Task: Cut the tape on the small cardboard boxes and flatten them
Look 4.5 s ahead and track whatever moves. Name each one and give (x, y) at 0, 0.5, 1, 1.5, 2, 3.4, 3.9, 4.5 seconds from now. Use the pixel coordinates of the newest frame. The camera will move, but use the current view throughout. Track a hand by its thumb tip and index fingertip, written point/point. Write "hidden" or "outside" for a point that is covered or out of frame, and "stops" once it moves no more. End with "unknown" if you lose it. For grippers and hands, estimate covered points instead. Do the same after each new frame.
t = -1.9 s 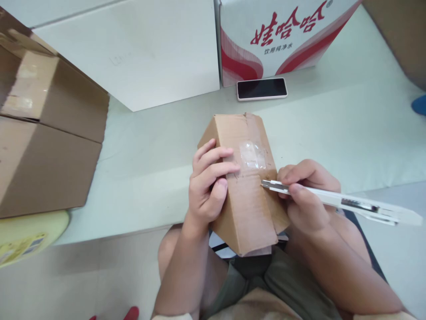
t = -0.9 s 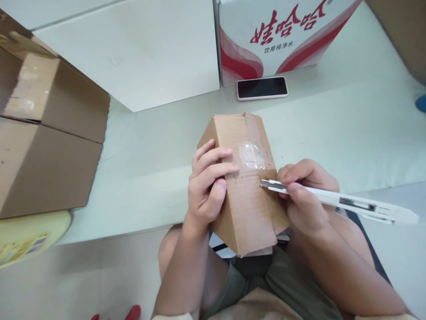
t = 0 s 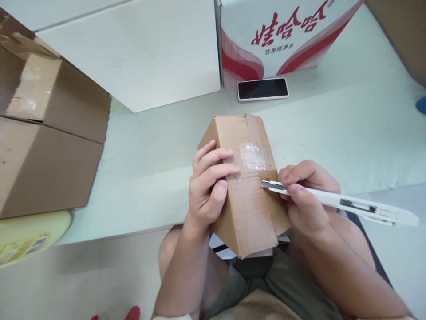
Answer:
white utility knife: (337, 201) (337, 201) (332, 198) (331, 198) (331, 198) (329, 198) stops

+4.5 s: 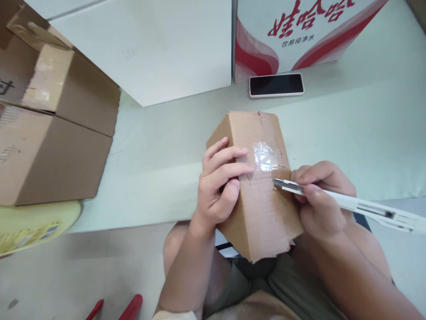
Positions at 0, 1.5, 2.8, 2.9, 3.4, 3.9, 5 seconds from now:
white utility knife: (351, 204) (351, 204) (346, 200) (344, 200) stops

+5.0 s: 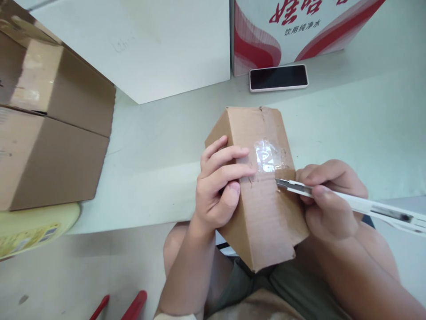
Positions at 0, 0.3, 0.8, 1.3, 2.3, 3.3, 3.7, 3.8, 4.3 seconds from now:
small brown cardboard box: (258, 184) (258, 184) (258, 184) (258, 185) (231, 169) (249, 130) (251, 126) (250, 123) (251, 122)
white utility knife: (355, 204) (354, 204) (354, 204) (355, 205) (328, 185) (329, 167) (311, 158) (313, 156) (302, 160)
left hand: (237, 183)/(254, 175) (237, 183)/(255, 176) (236, 183)/(255, 176) (237, 183)/(256, 175) (201, 157)/(199, 156) (205, 156)/(211, 150) (211, 159)/(210, 146) (212, 159)/(206, 142) (232, 163)/(218, 148)
right hand: (310, 185)/(308, 190) (310, 186)/(307, 190) (308, 185)/(307, 189) (310, 185)/(306, 189) (298, 157)/(295, 161) (298, 168)/(319, 152) (284, 157)/(301, 146) (285, 155)/(303, 145) (268, 166)/(296, 149)

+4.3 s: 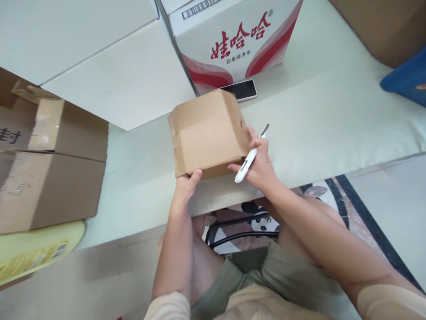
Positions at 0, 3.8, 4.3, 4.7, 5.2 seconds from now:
small brown cardboard box: (209, 134) hidden (205, 167) (193, 164) (193, 155)
white utility knife: (250, 158) hidden (270, 146) stops

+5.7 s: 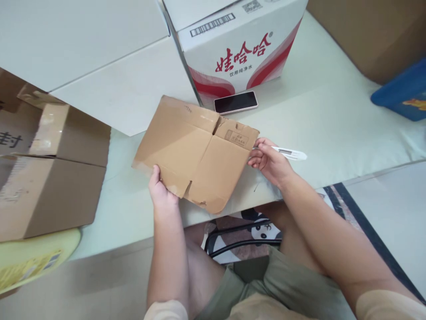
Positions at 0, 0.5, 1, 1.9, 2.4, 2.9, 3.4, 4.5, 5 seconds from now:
small brown cardboard box: (196, 153) (201, 158) (204, 160) (203, 162) (205, 164) (205, 164) (205, 165) stops
white utility knife: (285, 152) (278, 157) (278, 156) (277, 157) (274, 158) stops
left hand: (156, 163)/(162, 159) (161, 163)/(166, 160) (162, 165)/(167, 160) (163, 166)/(168, 160) (164, 166)/(170, 161) stops
right hand: (254, 144)/(255, 146) (247, 150)/(250, 150) (249, 149)/(252, 151) (247, 150)/(247, 150) (245, 151)/(245, 150) (245, 151)/(245, 150) (245, 151)/(245, 151) (245, 151)/(246, 154) (244, 151)/(246, 155)

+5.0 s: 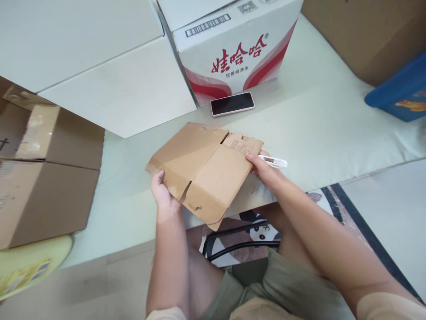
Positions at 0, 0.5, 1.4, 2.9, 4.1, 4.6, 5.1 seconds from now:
small brown cardboard box: (203, 171) (202, 171) (200, 173) (204, 171) (204, 171) (207, 168) (193, 160)
white utility knife: (269, 161) (268, 161) (265, 163) (269, 163) (270, 163) (270, 165) (261, 166)
right hand: (241, 153)/(244, 157) (241, 153)/(242, 156) (237, 155)/(241, 159) (242, 153)/(242, 157) (243, 153)/(243, 157) (242, 154)/(243, 160) (237, 156)/(242, 166)

